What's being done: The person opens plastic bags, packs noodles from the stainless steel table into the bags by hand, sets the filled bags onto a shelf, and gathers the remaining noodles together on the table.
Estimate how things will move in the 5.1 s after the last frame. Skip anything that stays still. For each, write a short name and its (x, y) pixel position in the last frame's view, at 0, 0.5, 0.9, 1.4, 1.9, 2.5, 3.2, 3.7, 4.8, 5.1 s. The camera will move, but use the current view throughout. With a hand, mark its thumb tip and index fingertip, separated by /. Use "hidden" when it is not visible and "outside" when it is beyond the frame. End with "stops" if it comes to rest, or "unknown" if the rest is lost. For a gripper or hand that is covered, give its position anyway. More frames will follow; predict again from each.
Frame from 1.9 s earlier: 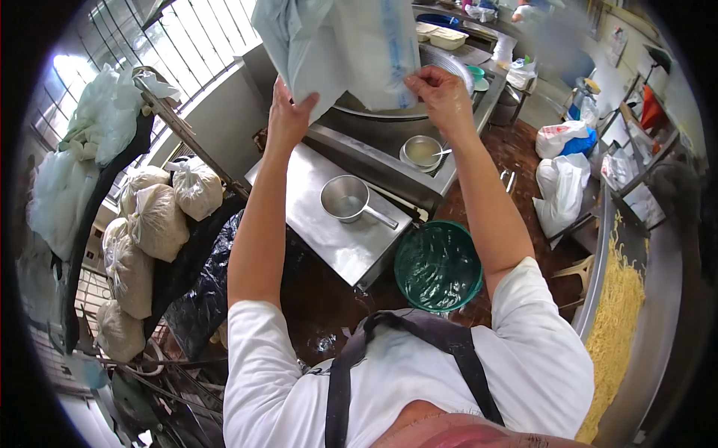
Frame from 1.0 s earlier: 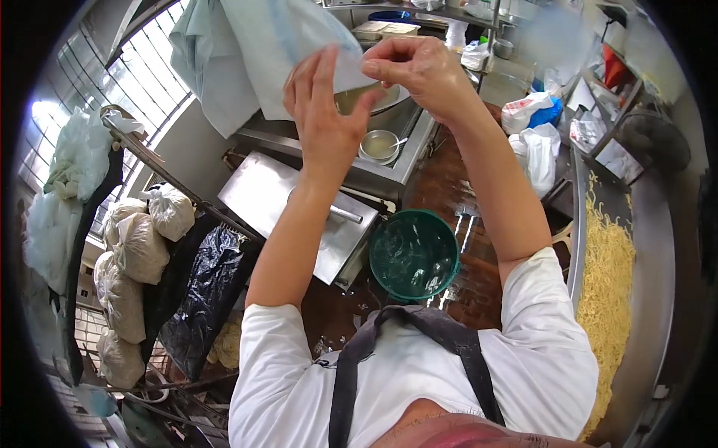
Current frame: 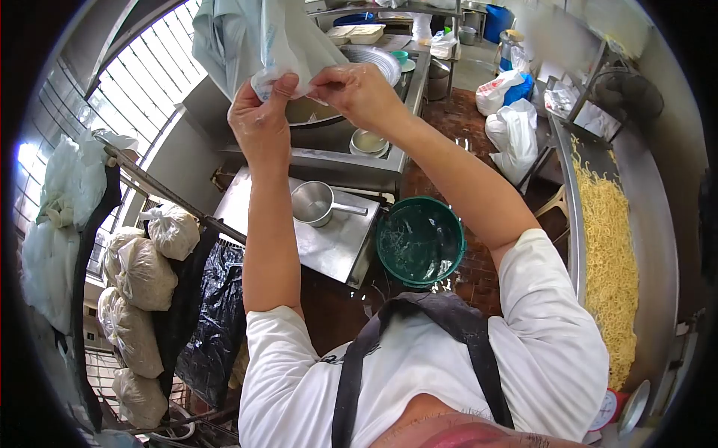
translucent white plastic bag: (289, 45) (258, 55) (310, 142) (437, 213) (562, 229) (589, 236) (616, 224) (626, 248) (628, 233) (615, 228)
pile of yellow noodles: (608, 258) (608, 258) (608, 258) (608, 258) (608, 258) (608, 258) (608, 258) (608, 258) (608, 258) (606, 279)
left hand: (289, 76)/(278, 69) (261, 70)/(257, 75) (275, 138)/(277, 125) (441, 172)/(461, 181) (564, 217)/(561, 213) (599, 221)/(591, 230) (616, 216)/(615, 214) (627, 231)/(628, 227) (629, 207)/(632, 209) (621, 198)/(623, 198)
right hand: (312, 96)/(318, 91) (314, 86)/(321, 78) (352, 185)/(350, 185) (474, 229)/(473, 216) (569, 214)/(569, 222) (596, 245)/(595, 241) (621, 226)/(615, 232) (627, 255)/(621, 261) (624, 259)/(631, 263) (619, 303)/(631, 309)

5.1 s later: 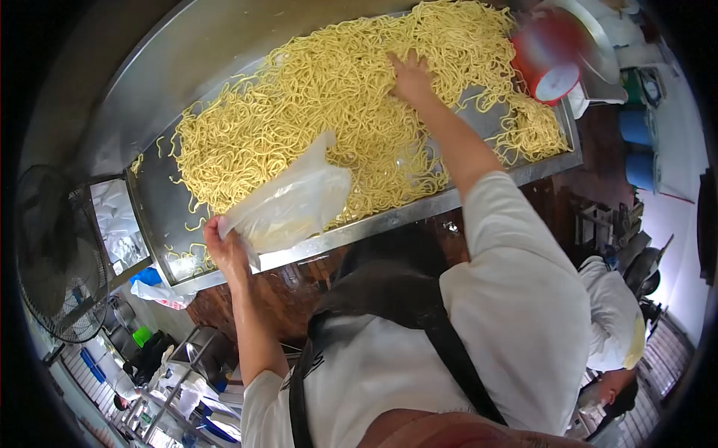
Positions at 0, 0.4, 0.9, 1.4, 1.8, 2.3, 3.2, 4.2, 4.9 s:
translucent white plastic bag: (292, 204) (286, 204) (290, 208) (296, 213) (289, 224) (280, 232) (276, 242) stops
pile of yellow noodles: (337, 106) (334, 111) (336, 119) (339, 123) (322, 123) (327, 128) (324, 133) (325, 147) (311, 157)
left hand: (229, 225)/(223, 219) (226, 226)/(224, 223) (236, 234)/(229, 225) (242, 224)/(240, 211) (233, 237)/(226, 227) (235, 260)/(226, 246) (231, 260)/(227, 255) (237, 274)/(230, 265) (234, 266)/(230, 259)
right hand: (394, 89)/(396, 53) (368, 110)/(360, 88) (396, 122)/(391, 91) (368, 110)/(349, 83) outside (344, 94)/(344, 89) (354, 157)/(334, 145) (377, 132)/(375, 119) (391, 79)/(389, 66)

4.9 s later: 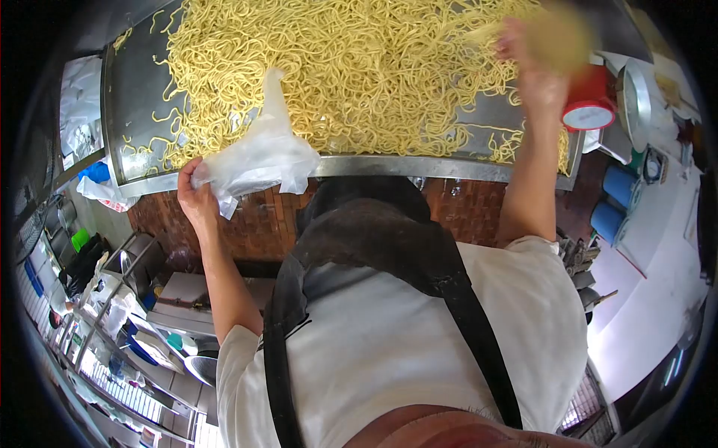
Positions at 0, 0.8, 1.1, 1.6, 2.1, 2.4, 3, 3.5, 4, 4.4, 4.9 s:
translucent white plastic bag: (263, 157) (259, 160) (262, 158) (263, 156) (265, 155) (263, 151) (269, 145) (276, 139) (278, 137) (268, 144) (274, 140)
pile of yellow noodles: (342, 69) (343, 65) (347, 64) (347, 56) (350, 57) (352, 55) (356, 45) (364, 44) (379, 33) (356, 52) (366, 43)
left hand: (203, 172)/(200, 162) (200, 178)/(196, 172) (205, 169)/(202, 165) (206, 173)/(202, 167) (208, 171)/(205, 163) (204, 164)/(201, 161) (211, 155)/(209, 150) (219, 150)/(217, 147) (220, 150)/(219, 137) (212, 155)/(207, 153) (218, 152)/(216, 149)
right hand: (498, 40)/(499, 27) (438, 45)/(439, 24) (377, 62)/(379, 42) (423, 40)/(423, 11) (483, 29)/(474, 4) (416, 21)/(412, 10) outside (368, 7)/(360, 6) outside outside (425, 53)/(429, 19)

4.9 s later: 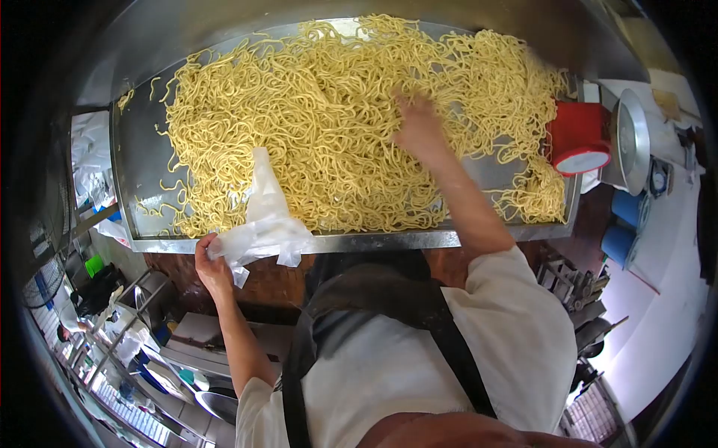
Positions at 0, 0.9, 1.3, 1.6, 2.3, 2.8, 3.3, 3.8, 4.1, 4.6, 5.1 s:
translucent white plastic bag: (265, 230) (252, 242) (232, 233) (194, 230) (153, 225) (158, 222) (165, 216) stops
pile of yellow noodles: (342, 129) (317, 146) (308, 141) (280, 150) (271, 141) (220, 174) (274, 150) (240, 174) (175, 204) (279, 138) (275, 139)
left hand: (217, 242)/(215, 238) (207, 257)/(204, 250) (190, 227)/(190, 220) (152, 240)/(149, 234) (126, 264)/(127, 260) (130, 258)/(132, 254) (136, 245)/(136, 242) (139, 257)/(138, 253) (140, 254)/(140, 251) (140, 257)/(140, 253) (135, 251)/(135, 247)
right hand: (401, 133)/(403, 93) (393, 129)/(385, 108) (317, 88)/(325, 84) (302, 85)/(313, 79) (211, 141)/(202, 112) (217, 133)/(230, 112) (229, 153)/(226, 140) (198, 131)/(192, 131) (142, 144)/(133, 146) (219, 143)/(222, 141) (209, 141)/(209, 134)

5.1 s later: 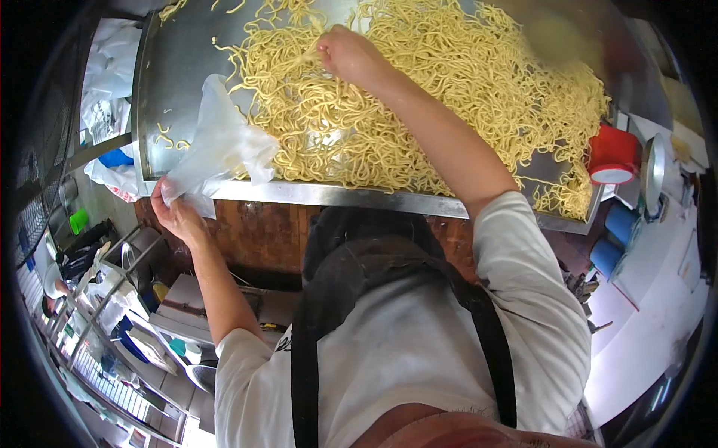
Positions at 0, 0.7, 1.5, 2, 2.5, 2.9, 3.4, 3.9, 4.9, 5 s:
translucent white plastic bag: (222, 143) (231, 131) (242, 131) (248, 129) (243, 130) stops
pile of yellow noodles: (413, 81) (415, 96) (436, 114) (437, 114) (423, 112) (420, 112) (414, 116) (424, 115) (416, 135) (423, 135)
left hand: (168, 184)/(166, 180) (170, 167)/(169, 160) (179, 166)/(178, 160) (182, 160)/(181, 154) (177, 162)/(176, 157) (178, 162)/(177, 157) (179, 165)/(177, 160) (179, 164)/(177, 160) (182, 169)/(181, 164) (183, 169)/(182, 163)
right hand: (324, 58)/(323, 51) (462, 59)/(464, 41) (427, 85)/(413, 48) (456, 84)/(464, 68) (468, 114)/(485, 75) (466, 96)/(467, 73) (424, 112)/(421, 96) (450, 89)/(456, 70) (397, 117)/(397, 100) (403, 115)/(403, 95)

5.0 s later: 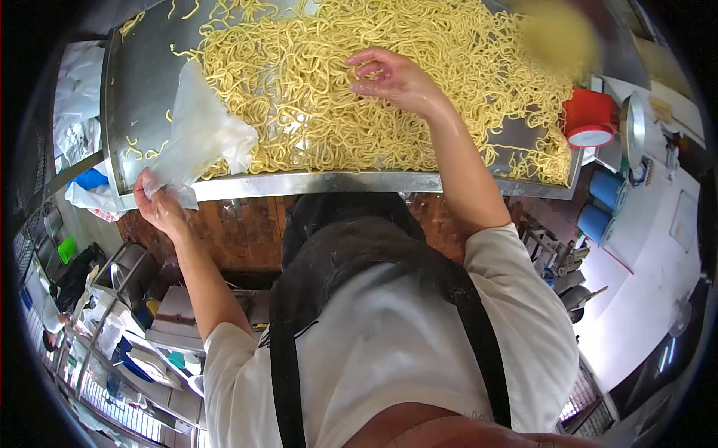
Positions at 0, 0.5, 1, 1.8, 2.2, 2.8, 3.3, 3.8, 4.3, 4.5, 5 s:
translucent white plastic bag: (203, 132) (205, 131) (203, 130) (213, 123) (220, 119) (227, 114) (261, 18) (247, 66) (241, 69) (242, 72) (246, 79)
pile of yellow noodles: (376, 106) (385, 78) (373, 79) (395, 80) (401, 82) (402, 84) (433, 87) (409, 91) (404, 89) (406, 87) (413, 87)
left hand: (149, 175)/(148, 170) (149, 171)/(149, 165) (147, 172)/(147, 167) (149, 160)/(149, 155) (154, 155)/(153, 151) (163, 143)/(159, 138) (181, 9)/(165, 14) (167, 106)/(156, 100) (171, 117)/(158, 109) (172, 121)/(161, 112) (182, 123)/(170, 111)
right hand: (351, 88)/(351, 70) (332, 62)/(322, 43) (387, 53)/(392, 35) (557, 39)/(560, 21) (633, 86)/(659, 115) (429, 73)/(434, 39) (551, 106)/(550, 74) (478, 142)/(472, 116) (425, 80)/(417, 74) (434, 85)/(427, 78) (465, 60)/(466, 54)

